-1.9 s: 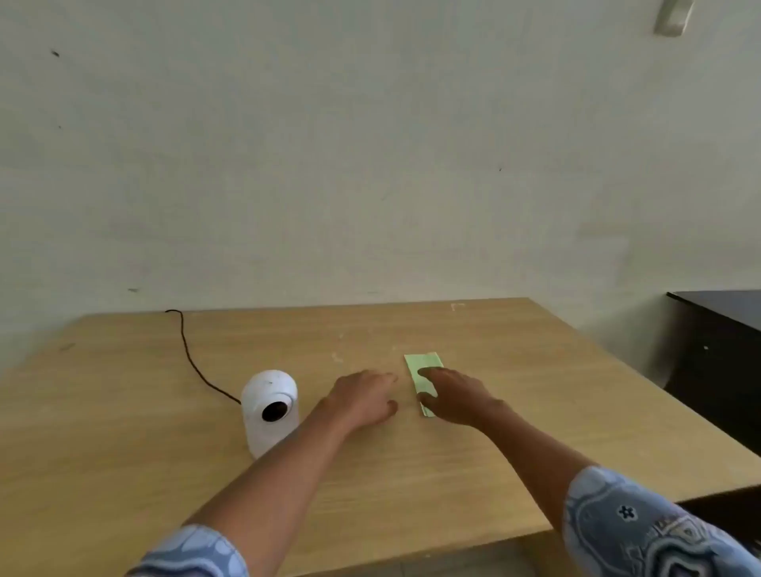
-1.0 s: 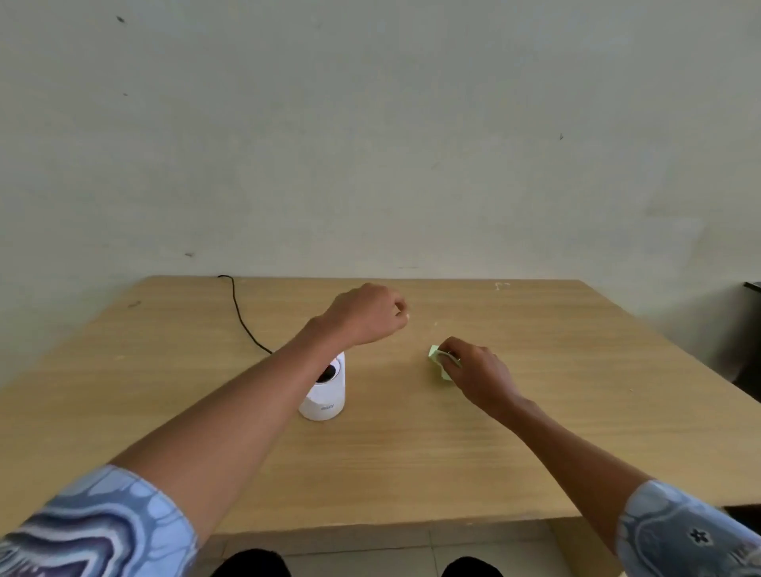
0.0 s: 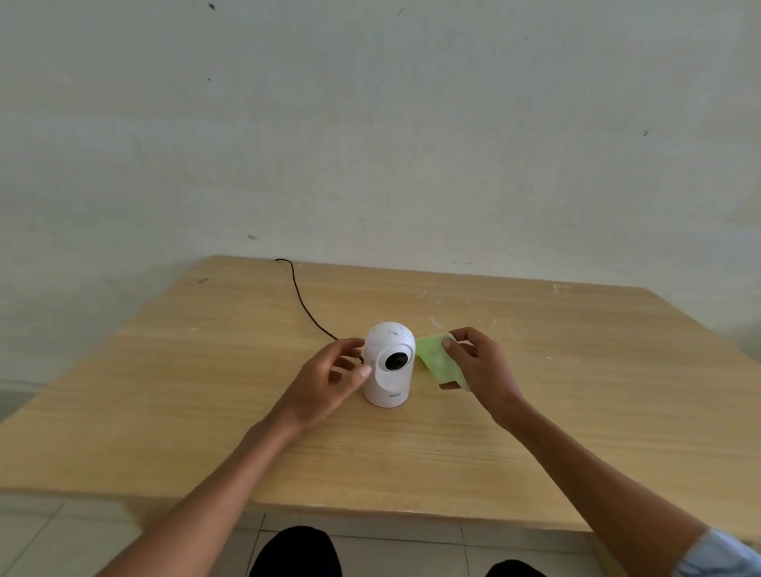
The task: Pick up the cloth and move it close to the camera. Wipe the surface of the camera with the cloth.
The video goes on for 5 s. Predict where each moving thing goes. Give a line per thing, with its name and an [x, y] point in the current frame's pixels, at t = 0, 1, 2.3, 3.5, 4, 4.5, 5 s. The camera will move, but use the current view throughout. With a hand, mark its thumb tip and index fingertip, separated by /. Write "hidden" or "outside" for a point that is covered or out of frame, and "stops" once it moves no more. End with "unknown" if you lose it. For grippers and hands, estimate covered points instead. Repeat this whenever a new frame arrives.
light green cloth: [440, 359] [434, 357] [399, 338] [392, 324] [385, 324] [381, 327] [376, 323]
left hand: [368, 367]/[368, 345] [384, 392]/[377, 345] stops
right hand: [447, 341]/[443, 344] [435, 338]/[432, 338] [413, 340]/[394, 318] [411, 338]/[396, 325] [411, 340]/[392, 331] [411, 346]/[389, 334] [410, 333]/[386, 327]

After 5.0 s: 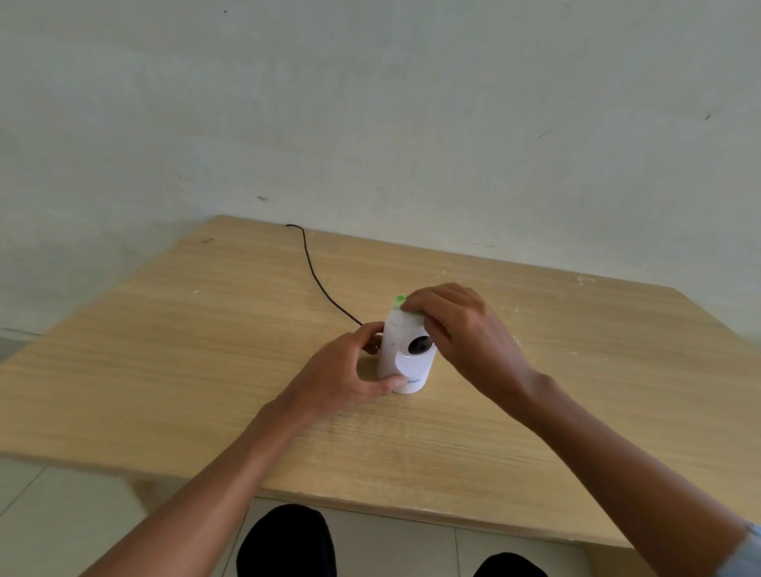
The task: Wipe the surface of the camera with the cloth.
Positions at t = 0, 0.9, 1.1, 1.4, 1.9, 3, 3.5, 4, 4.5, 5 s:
light green cloth: [401, 302] [404, 320] [425, 310] [451, 339] [450, 340] [440, 340] [409, 320] [442, 343] [411, 365] [414, 382]
left hand: [406, 379]/[396, 328] [407, 380]/[397, 328] [405, 381]/[397, 328] [404, 383]/[395, 328] [406, 382]/[398, 327] [405, 382]/[400, 329] [405, 384]/[402, 334] [387, 380]/[401, 332] [380, 339]/[398, 318] [405, 318]/[411, 303]
right hand: [438, 317]/[412, 308] [434, 335]/[418, 330] [452, 323]/[423, 307] [460, 317]/[436, 307] [454, 337]/[444, 321] [437, 339]/[429, 324] [418, 343]/[406, 326] [421, 376]/[400, 357] [428, 389]/[406, 371] [426, 386]/[415, 370]

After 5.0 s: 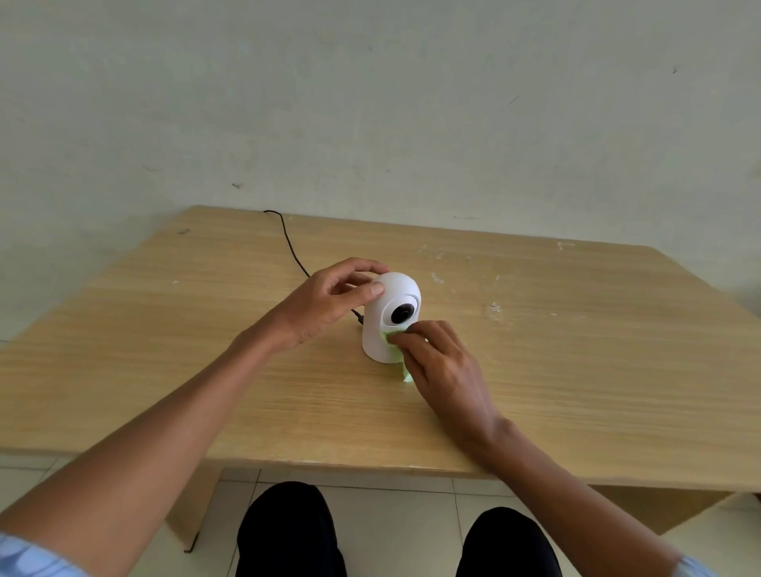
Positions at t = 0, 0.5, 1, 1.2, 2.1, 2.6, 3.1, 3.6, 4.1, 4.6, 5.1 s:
light green cloth: [396, 350] [394, 354] [396, 337] [405, 337] [423, 341] [419, 349] [424, 343] [407, 339] [401, 332] [426, 360] [430, 376]
right hand: [407, 352]/[396, 338] [403, 354]/[398, 348] [398, 327]/[397, 321] [411, 304]/[410, 297] [428, 318]/[424, 310] [416, 344]/[410, 336] [419, 345]/[418, 334] [409, 340]/[408, 334] [407, 336]/[399, 329] [429, 337]/[429, 331] [421, 363]/[431, 352]

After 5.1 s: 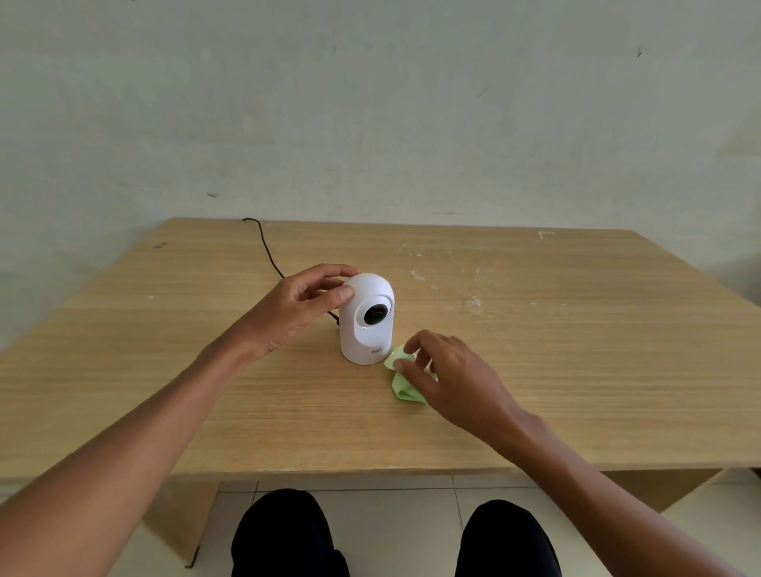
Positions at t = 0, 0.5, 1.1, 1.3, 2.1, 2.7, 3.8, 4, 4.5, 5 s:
light green cloth: [407, 375] [395, 365] [394, 344] [396, 326] [378, 334] [384, 325] [378, 319] [388, 297] [378, 264] [337, 275]
left hand: [347, 293]/[359, 277] [350, 293]/[360, 276] [351, 294]/[361, 276] [350, 293]/[360, 275] [349, 291]/[360, 274] [349, 292]/[360, 275] [349, 290]/[358, 273] [350, 291]/[358, 274] [359, 337]/[352, 294] [350, 345]/[347, 308]
right hand: [396, 363]/[407, 351] [401, 359]/[389, 351] [407, 338]/[399, 343] [401, 331]/[402, 315] [383, 330]/[390, 326] [390, 319]/[393, 318] [381, 333]/[377, 321] [382, 306]/[379, 293] [380, 262]/[369, 257] [332, 272]/[329, 269]

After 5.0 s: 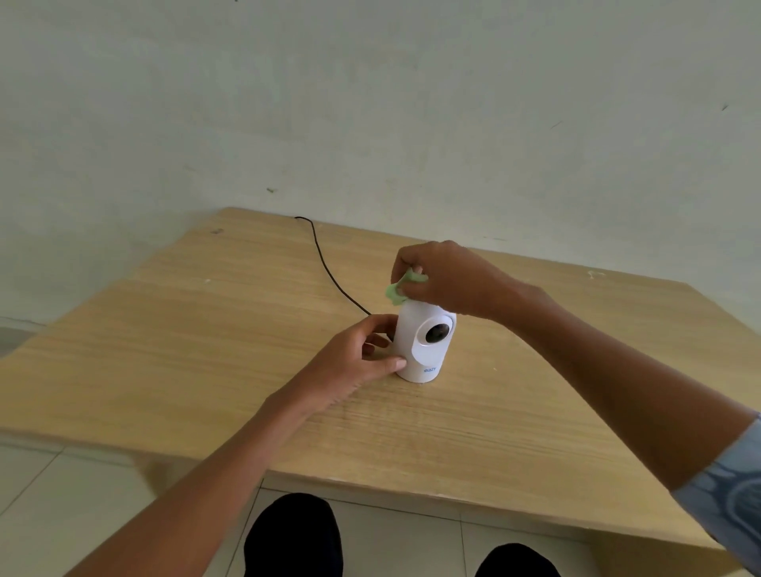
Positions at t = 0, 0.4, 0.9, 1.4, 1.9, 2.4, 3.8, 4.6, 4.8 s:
light green cloth: [403, 288] [376, 339] [388, 344] [388, 303] [386, 355] [403, 366] [411, 329] [400, 350] [405, 364]
left hand: [404, 360]/[404, 322] [372, 332]/[385, 314] [385, 351]/[391, 333] [384, 313]/[378, 291] [385, 357]/[384, 347] [401, 375]/[394, 370] [395, 344]/[406, 337] [387, 364]/[396, 359] [392, 372]/[401, 365]
right hand: [400, 284]/[396, 281] [399, 333]/[385, 327] [395, 344]/[395, 336] [455, 305]/[436, 291] stops

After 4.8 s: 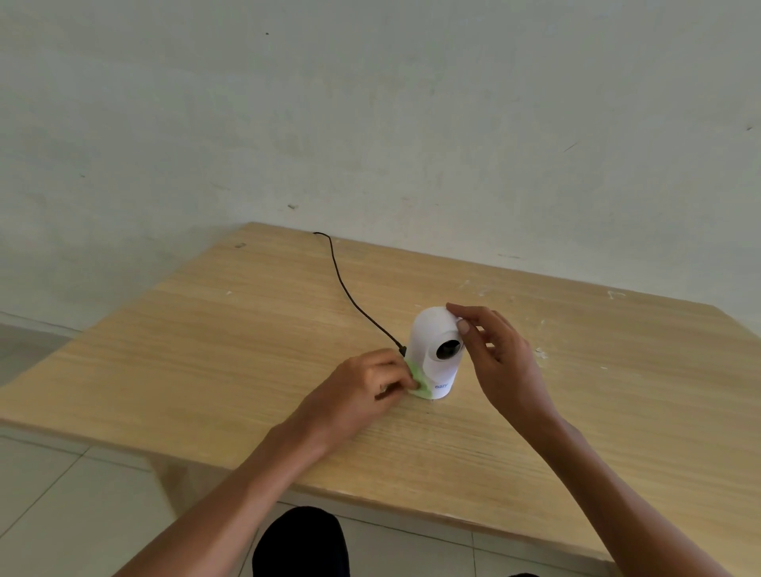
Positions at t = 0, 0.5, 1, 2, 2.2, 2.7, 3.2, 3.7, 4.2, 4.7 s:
light green cloth: [417, 379] [416, 371] [431, 287] [445, 298] [449, 305] [477, 350] [479, 359] [474, 360] [472, 365] [466, 376]
left hand: [404, 387]/[413, 381] [398, 375]/[409, 370] [417, 286]/[421, 271] [441, 327]/[442, 324] [437, 331]/[440, 328] [438, 333]/[439, 331] [438, 338]/[450, 330] [460, 325]/[455, 328] [450, 332]/[452, 327] [440, 333]/[450, 326]
right hand: [466, 323]/[448, 309] [467, 324]/[449, 309] [435, 295]/[428, 271] [452, 297]/[429, 294] [464, 307]/[440, 300] [485, 340]/[475, 336] [491, 358]/[485, 353] [483, 364]/[478, 358] [475, 369]/[476, 361] [468, 376]/[471, 371]

